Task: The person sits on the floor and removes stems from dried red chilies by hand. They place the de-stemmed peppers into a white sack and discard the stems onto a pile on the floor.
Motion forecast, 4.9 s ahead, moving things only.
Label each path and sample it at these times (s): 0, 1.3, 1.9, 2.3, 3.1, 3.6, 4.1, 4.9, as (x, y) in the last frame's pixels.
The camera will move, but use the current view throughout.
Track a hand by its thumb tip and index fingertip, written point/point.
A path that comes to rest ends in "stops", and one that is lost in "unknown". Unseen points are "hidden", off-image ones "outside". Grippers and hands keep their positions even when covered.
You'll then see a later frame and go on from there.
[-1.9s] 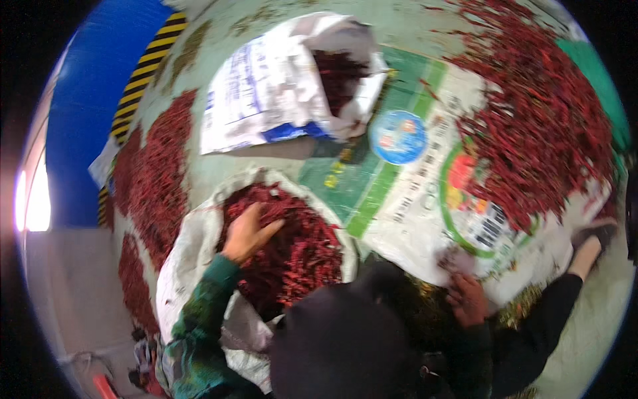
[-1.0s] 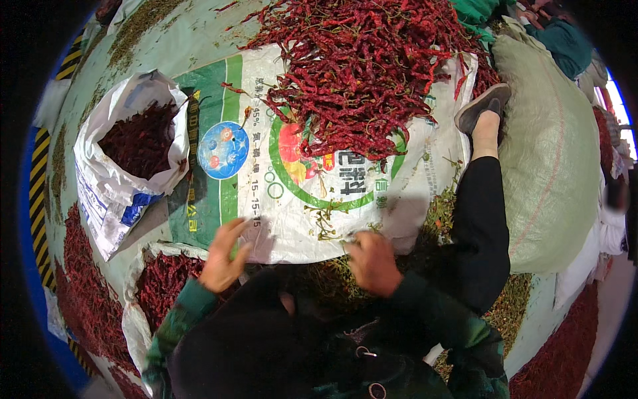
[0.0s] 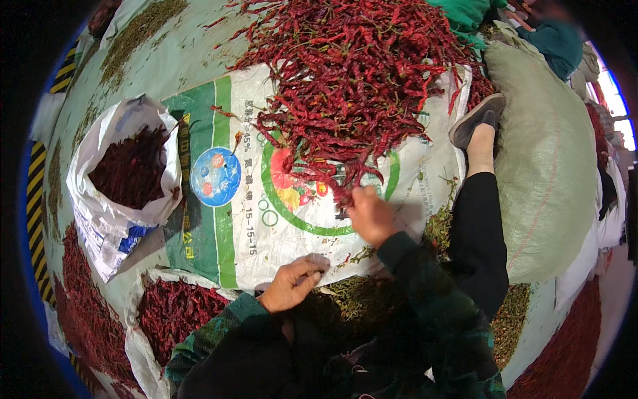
bunch of dried red chilies: hidden (292, 257) (279, 275) (285, 269) (272, 271) (281, 273) (275, 270) (287, 263)
left hand: (320, 278)/(327, 270) (297, 264)/(300, 262) (299, 281)/(300, 277) (300, 272)/(306, 271) (284, 264)/(291, 263) (297, 272)/(299, 271) (293, 275)/(294, 277) (302, 266)/(303, 266)
right hand: (358, 207)/(357, 196) (314, 281)/(318, 281) (342, 244)/(342, 242) (317, 281)/(323, 281) (331, 251)/(333, 251) (304, 287)/(310, 286) (304, 322)/(312, 319) (303, 269)/(312, 270)

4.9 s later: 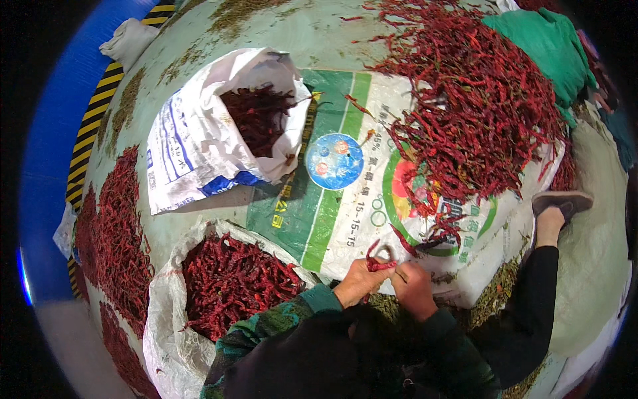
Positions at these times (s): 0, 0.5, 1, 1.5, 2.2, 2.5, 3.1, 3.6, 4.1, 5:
bunch of dried red chilies: (378, 263) (264, 133) (370, 247) (356, 250) (361, 257) (360, 251) (372, 259) (372, 256) (386, 281) (399, 257)
long dried red chili: (404, 240) (405, 239) (385, 264) hidden hidden hidden hidden hidden hidden hidden
left hand: (391, 270)/(391, 271) (285, 129)/(288, 141) (384, 247)/(384, 253) (372, 248)/(375, 250) (379, 256)/(383, 253) (376, 253)/(379, 252) (386, 261)/(385, 259) (383, 256)/(383, 259) (395, 278)/(393, 279) (413, 255)/(417, 256)
right hand: (391, 273)/(398, 276) (408, 263)/(412, 262) (392, 275)/(394, 274) (414, 253)/(419, 248) (414, 252)/(414, 251) (398, 267)/(398, 264) (394, 275)/(396, 270) (397, 281)/(401, 283) (415, 267)/(416, 274) (419, 247)/(418, 246)

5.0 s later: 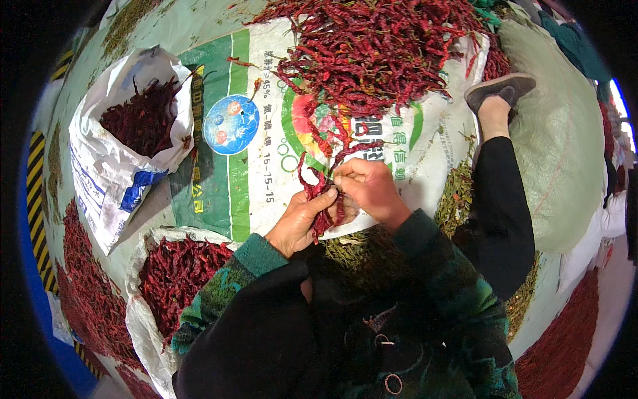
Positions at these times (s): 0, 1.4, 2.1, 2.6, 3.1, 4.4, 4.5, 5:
bunch of dried red chilies: (321, 198) (318, 220) (324, 217) (317, 219) (319, 221) (300, 211) (297, 211) (310, 193)
left hand: (334, 190)/(341, 190) (337, 217)/(338, 216) (346, 223)/(341, 224) (341, 221)/(337, 227) (338, 223)/(340, 218) (318, 209)/(321, 206) (313, 206)/(317, 204) (325, 188)/(326, 186)
right hand: (338, 180)/(339, 179) (387, 237)/(386, 231) (351, 227)/(358, 226) (350, 206)/(350, 204) (386, 150)/(386, 148) (345, 140)/(352, 134) (347, 138)/(353, 139) (328, 198)/(332, 200)

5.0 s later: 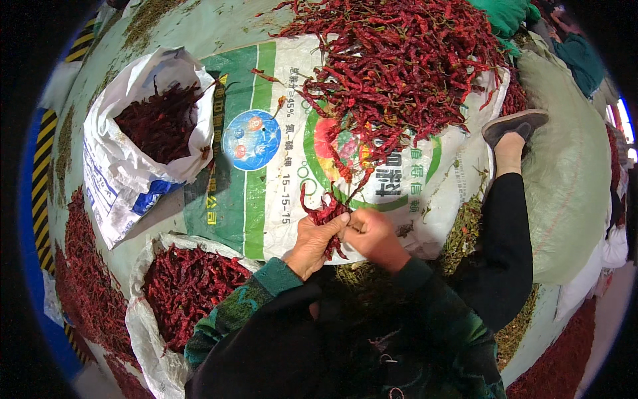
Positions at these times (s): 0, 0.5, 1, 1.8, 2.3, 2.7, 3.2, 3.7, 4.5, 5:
bunch of dried red chilies: (327, 219) (325, 238) (331, 250) (311, 239) (306, 236) (303, 239) (310, 229) (294, 226) (288, 220) (305, 233)
bright orange-red dried chili: (341, 168) (341, 168) (341, 168) (341, 168) (341, 168) (345, 168) (314, 209) hidden hidden hidden
left hand: (343, 216)/(344, 213) (342, 235)/(344, 235) (349, 262)/(352, 256) (327, 233)/(331, 233) (321, 229)/(327, 228) (316, 229)/(323, 227) (324, 228)/(324, 226) (309, 225)/(309, 224) (302, 218)/(301, 218) (322, 234)/(320, 231)
right hand: (344, 226)/(348, 228) (345, 218)/(343, 220) (361, 230)/(361, 236) (379, 180)/(374, 174) (373, 208)/(372, 207) (353, 183)/(361, 183) (337, 235)/(345, 233) (350, 210)/(357, 207) (310, 224)/(318, 221) (328, 248)/(334, 248)

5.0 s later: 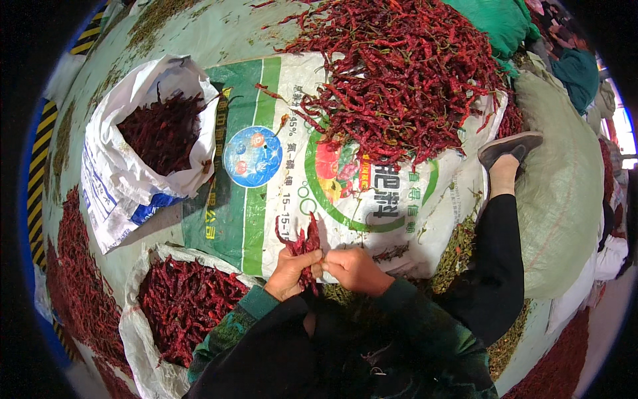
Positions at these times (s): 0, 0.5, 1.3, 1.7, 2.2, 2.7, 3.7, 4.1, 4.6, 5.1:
bunch of dried red chilies: (304, 251) (305, 258) (283, 250) (274, 253) (272, 252) (301, 238) (314, 250) (312, 259) (314, 262) (295, 243)
left hand: (320, 252)/(319, 249) (319, 265)/(326, 256) (298, 245)/(300, 246) (283, 239)/(286, 243) (286, 241)/(286, 240) (317, 230)/(318, 221) (332, 255)/(332, 241) (328, 257)/(324, 240) (327, 263)/(329, 248) (303, 235)/(305, 226)
right hand: (326, 267)/(332, 266) (354, 300)/(354, 298) (336, 215)/(340, 197) (357, 211)/(363, 198) (357, 192)/(359, 182) (343, 225)/(347, 217) (333, 230)/(330, 232) (360, 238)/(354, 234) (343, 249)/(340, 249) (323, 261)/(327, 262)

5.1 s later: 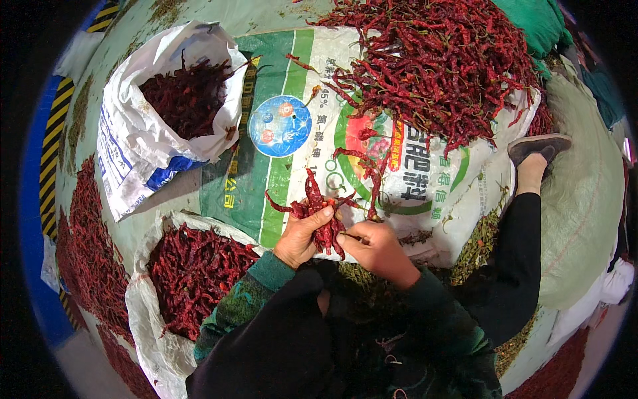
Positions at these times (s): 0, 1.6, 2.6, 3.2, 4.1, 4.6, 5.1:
bunch of dried red chilies: (319, 217) (175, 247) hidden hidden hidden hidden hidden
small bunch of dried red chilies: hidden hidden (375, 219) (325, 238) (337, 232) (319, 229) (347, 247)
left hand: (328, 209)/(331, 200) (188, 252)/(190, 246) (178, 265)/(178, 257) (328, 214)/(335, 221) (343, 234)/(352, 226) (333, 221)/(339, 215) (363, 252)/(364, 251)
right hand: (347, 239)/(350, 240) (415, 216)/(409, 210) (383, 210)/(381, 217) (372, 221)/(377, 217) (359, 237)/(358, 233) (372, 234)/(373, 221) (370, 250)/(371, 245)

